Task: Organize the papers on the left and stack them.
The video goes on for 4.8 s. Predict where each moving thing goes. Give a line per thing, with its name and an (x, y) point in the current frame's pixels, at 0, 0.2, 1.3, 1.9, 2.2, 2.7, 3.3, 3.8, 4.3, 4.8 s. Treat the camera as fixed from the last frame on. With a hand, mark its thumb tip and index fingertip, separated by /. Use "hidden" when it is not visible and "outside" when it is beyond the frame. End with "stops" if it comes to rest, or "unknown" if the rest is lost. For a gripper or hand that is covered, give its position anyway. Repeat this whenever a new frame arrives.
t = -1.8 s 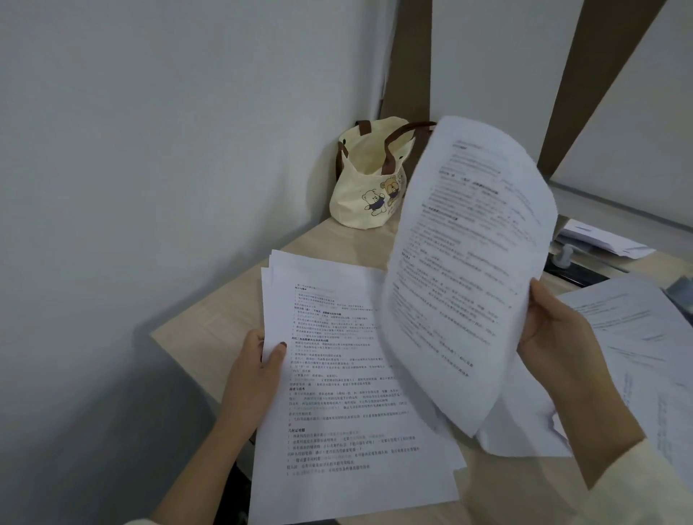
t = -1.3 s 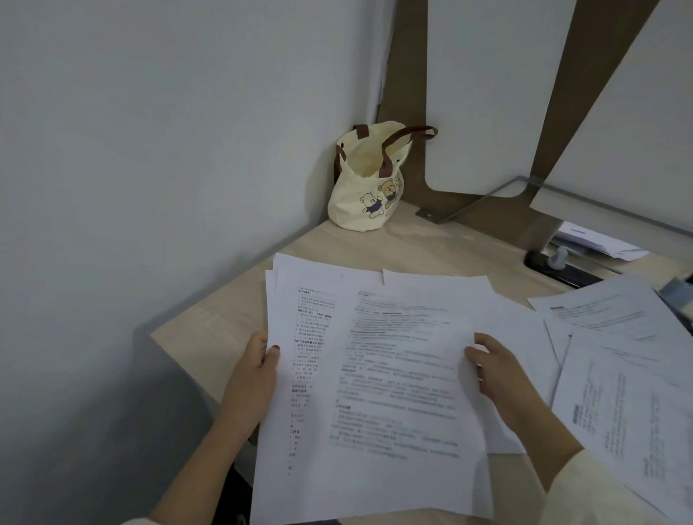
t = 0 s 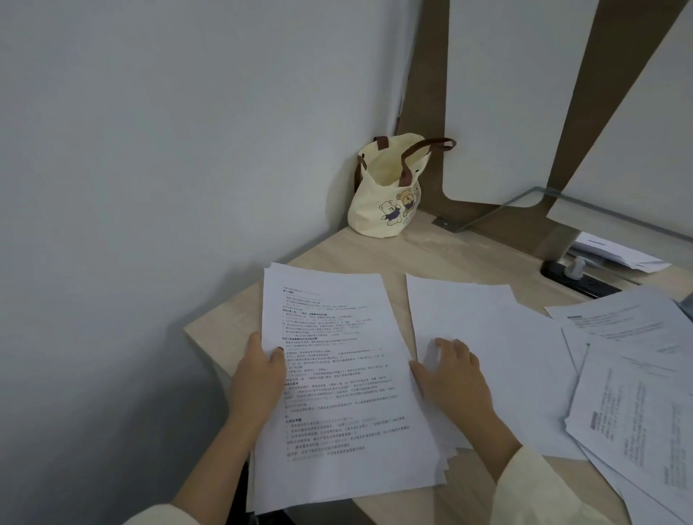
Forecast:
stack of printed papers: (341, 384) (338, 383) (317, 395) (336, 362) (312, 398) (319, 396) (391, 386) (470, 226) (473, 290) (615, 414)
sheet with dense text: (466, 330) (465, 330) (407, 367) (440, 415) (391, 419) (399, 413) (391, 397) (451, 255) (461, 288) (570, 394)
left hand: (278, 343)/(276, 330) (273, 341)/(268, 332) (291, 350)/(293, 344) (298, 348)/(310, 347) (304, 335)/(314, 346) (326, 352)/(314, 331) (343, 338)/(346, 319) (374, 253)/(373, 228) (391, 308)/(390, 273) (503, 347)/(500, 325)
right hand: (411, 357)/(437, 337) (408, 355)/(435, 330) (463, 361)/(451, 365) (417, 315)/(409, 314) (359, 370)/(339, 357) (450, 355)/(458, 337) (441, 343)/(447, 329) (527, 272)/(521, 244) (526, 320)/(518, 292) (652, 418)/(630, 401)

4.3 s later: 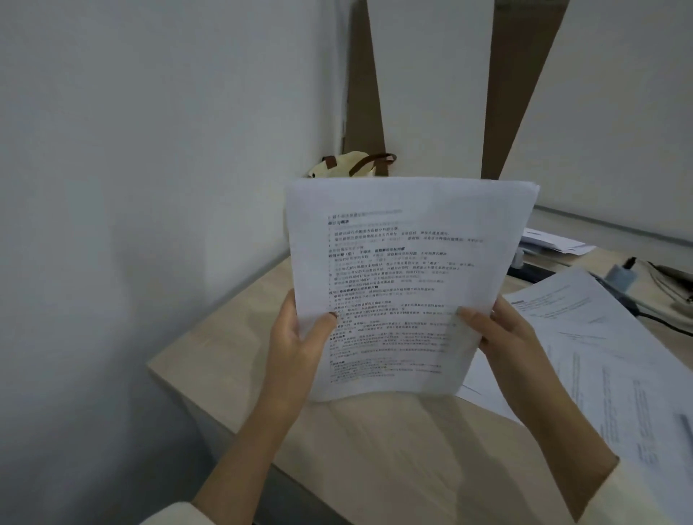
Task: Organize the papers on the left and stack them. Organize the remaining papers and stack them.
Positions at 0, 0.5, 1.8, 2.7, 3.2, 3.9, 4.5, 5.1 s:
stack of printed papers: (401, 287) outside outside outside stops
sheet with dense text: (401, 287) (507, 370) outside hidden hidden hidden hidden hidden
sheet with dense text: (485, 384) (485, 384) (485, 384) (470, 344) (466, 343) (471, 347) (476, 320) (545, 323)
sheets with boxed text: (617, 406) (617, 406) (617, 406) (617, 406) (626, 398) (539, 322) (527, 337) (659, 333)
left hand: (339, 313)/(335, 281) (443, 335)/(440, 316) outside (436, 356)/(392, 318) (431, 354)/(400, 332) (427, 350)/(434, 335) (450, 320)/(425, 286) (478, 295)/(460, 275)
right hand: (460, 309)/(451, 285) (572, 379)/(555, 368) outside (552, 429)/(572, 392) (589, 420)/(584, 393) (538, 374)/(561, 403) (523, 366)/(540, 391) (624, 332)/(601, 315)

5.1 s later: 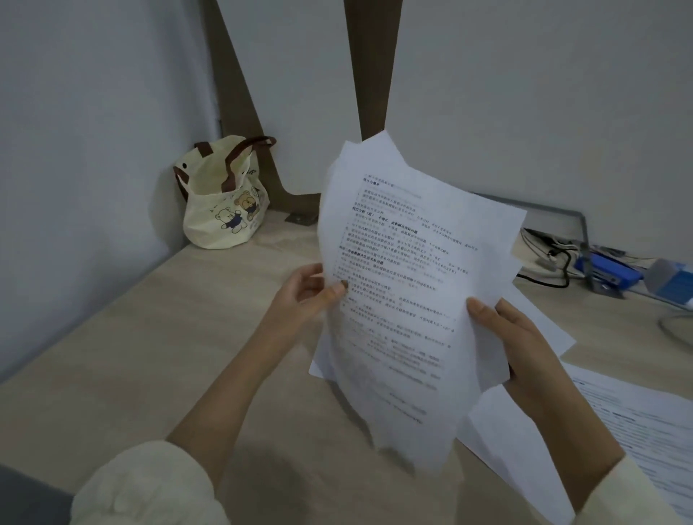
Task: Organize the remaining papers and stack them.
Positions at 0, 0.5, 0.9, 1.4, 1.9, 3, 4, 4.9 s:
sheet with dense text: (401, 303) (348, 305) (328, 348) (294, 413) (312, 426) hidden hidden hidden
sheets with boxed text: (493, 298) (478, 263) (360, 240) (368, 344) (390, 347) (330, 343) (329, 394) hidden
sheet with boxed text: (509, 438) (509, 438) (509, 438) (509, 438) (509, 438) (509, 438) (452, 347) (351, 414)
left hand: (341, 283)/(330, 263) (284, 291)/(278, 286) (284, 336)/(303, 311) (310, 368)/(302, 350) (306, 341)/(321, 352) (295, 352)/(292, 327) (267, 371)/(272, 347) (291, 379)/(295, 359)
right hand: (468, 301)/(453, 286) (520, 272)/(504, 286) (390, 305)/(366, 286) (399, 332)/(384, 343) (347, 361)/(345, 342) (414, 382)/(407, 362) (465, 310)/(448, 296) (395, 334)/(392, 349)

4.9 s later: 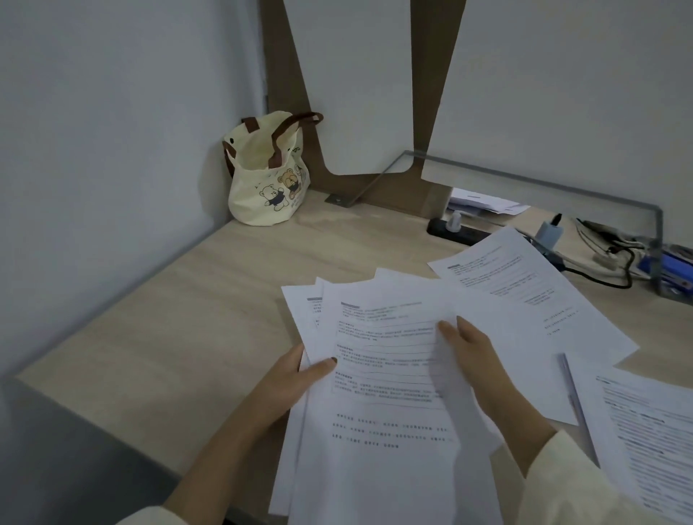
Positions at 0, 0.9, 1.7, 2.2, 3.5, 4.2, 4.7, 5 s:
sheet with boxed text: (395, 401) (314, 365) (311, 370) (313, 372) hidden hidden hidden hidden
sheet with boxed text: (514, 346) (514, 346) (467, 328) (467, 284) (382, 364) hidden hidden hidden
sheet with boxed text: (531, 290) (531, 290) (531, 290) (531, 290) (529, 297) (385, 354) (462, 248) (521, 265)
left hand: (333, 360)/(337, 340) (248, 337)/(248, 318) (250, 343)/(250, 324) (254, 345)/(254, 322) (324, 334)/(320, 323) (342, 346)/(346, 319) (378, 293)/(378, 258) (410, 258)/(414, 229)
right hand: (442, 324)/(437, 339) (445, 392)/(460, 345) (476, 369)/(465, 340) (500, 315)/(481, 293) (530, 346)/(529, 333) (351, 374)/(342, 360) (527, 297)/(518, 279) (583, 284)/(572, 240)

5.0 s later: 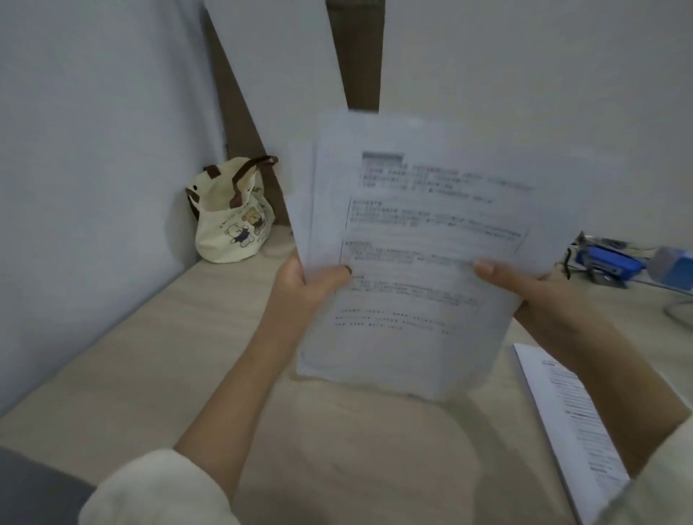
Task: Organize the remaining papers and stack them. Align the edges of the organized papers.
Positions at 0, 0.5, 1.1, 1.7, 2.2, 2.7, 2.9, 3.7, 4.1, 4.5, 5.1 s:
stack of printed papers: (579, 428) (579, 428) (579, 428) (686, 501) (582, 453) (433, 430) (400, 381) (462, 352) (514, 348) (563, 381) (593, 385)
sheet with boxed text: (428, 260) (434, 264) (540, 390) (689, 502) hidden hidden hidden hidden hidden hidden hidden
left hand: (347, 268)/(347, 242) (354, 278)/(356, 254) (458, 368)/(453, 348) (589, 459)/(555, 412) (489, 410)/(499, 397) (365, 397)/(371, 381) (346, 355)/(346, 344) (378, 361)/(379, 328) (430, 381)/(420, 339) (454, 186)/(456, 227) (453, 299)/(449, 271)
right hand: (480, 269)/(467, 236) (483, 282)/(470, 263) (609, 379)/(604, 371) outside (638, 457)/(626, 461) (464, 418)/(447, 400) (445, 380)/(425, 364) (498, 366)/(485, 336) (538, 375)/(520, 341) (566, 379)/(552, 345) (631, 369)/(593, 342)

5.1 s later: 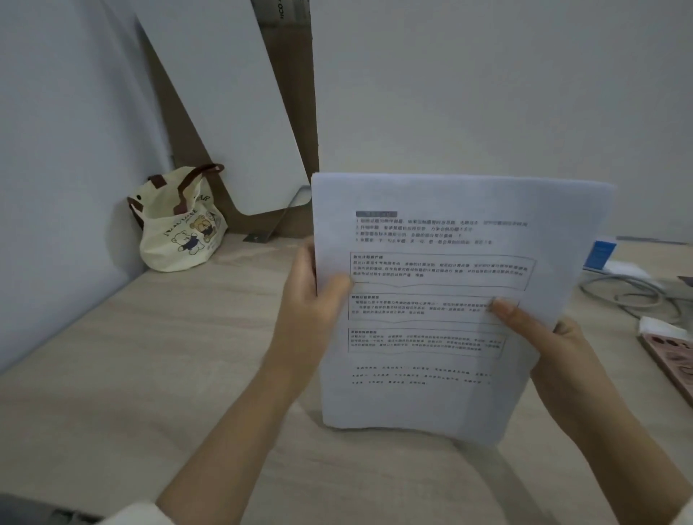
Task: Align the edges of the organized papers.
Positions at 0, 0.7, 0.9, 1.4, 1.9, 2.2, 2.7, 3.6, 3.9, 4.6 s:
stack of printed papers: (439, 308) (459, 316) (463, 318) (453, 317) (407, 312) (403, 341) (397, 349) (370, 329) (376, 287) (426, 304)
left hand: (358, 267)/(354, 243) (377, 345)/(377, 320) (433, 213)/(368, 135) (476, 204)/(469, 197) (294, 296)/(299, 277) (304, 344)/(309, 321) (312, 366)/(308, 343) (302, 314)/(305, 302) (305, 262)/(307, 241) (345, 314)/(356, 318)
right hand: (501, 311)/(477, 296) (497, 358)/(484, 347) (500, 361)/(485, 350) (504, 354)/(497, 345) (513, 319)/(489, 301) (483, 354)/(473, 329) (466, 371)/(453, 351) (404, 408)/(403, 373) (464, 349)/(449, 333) (498, 340)/(483, 315)

